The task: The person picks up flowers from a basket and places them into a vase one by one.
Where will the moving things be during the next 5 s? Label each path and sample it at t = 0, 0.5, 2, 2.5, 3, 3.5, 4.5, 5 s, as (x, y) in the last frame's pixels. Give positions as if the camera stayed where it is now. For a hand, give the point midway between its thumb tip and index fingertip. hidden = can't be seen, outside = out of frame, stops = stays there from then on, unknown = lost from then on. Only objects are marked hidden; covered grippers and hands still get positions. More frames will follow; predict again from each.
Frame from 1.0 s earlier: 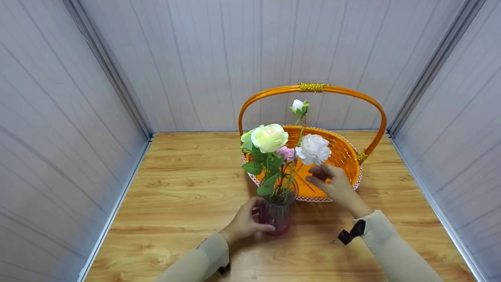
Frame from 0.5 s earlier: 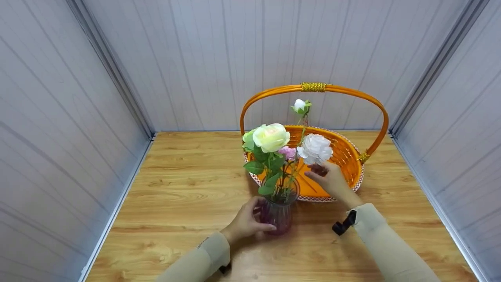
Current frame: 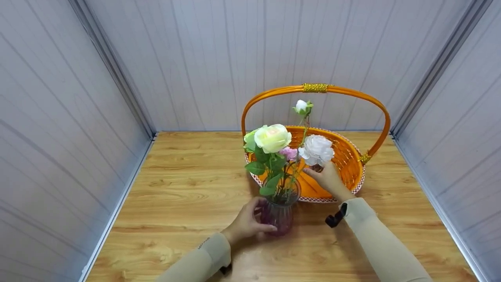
right hand: (303, 167) (302, 167) (293, 181) (300, 175) (305, 170) (311, 158) (317, 159) (322, 158)

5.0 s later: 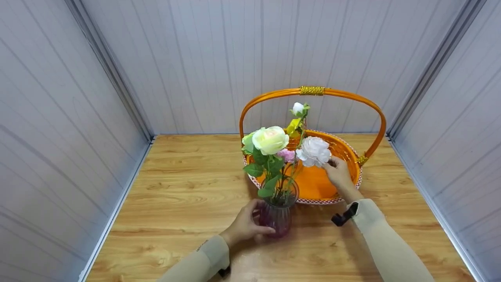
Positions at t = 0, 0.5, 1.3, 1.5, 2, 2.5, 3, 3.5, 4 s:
yellow carnation: (294, 126) (311, 120) (348, 123) (354, 124) (362, 124) (370, 125) (378, 124) (382, 128) (359, 141)
right hand: (319, 160) (323, 159) (321, 162) (321, 162) (322, 162) (324, 164) (326, 165) (325, 168) (307, 181)

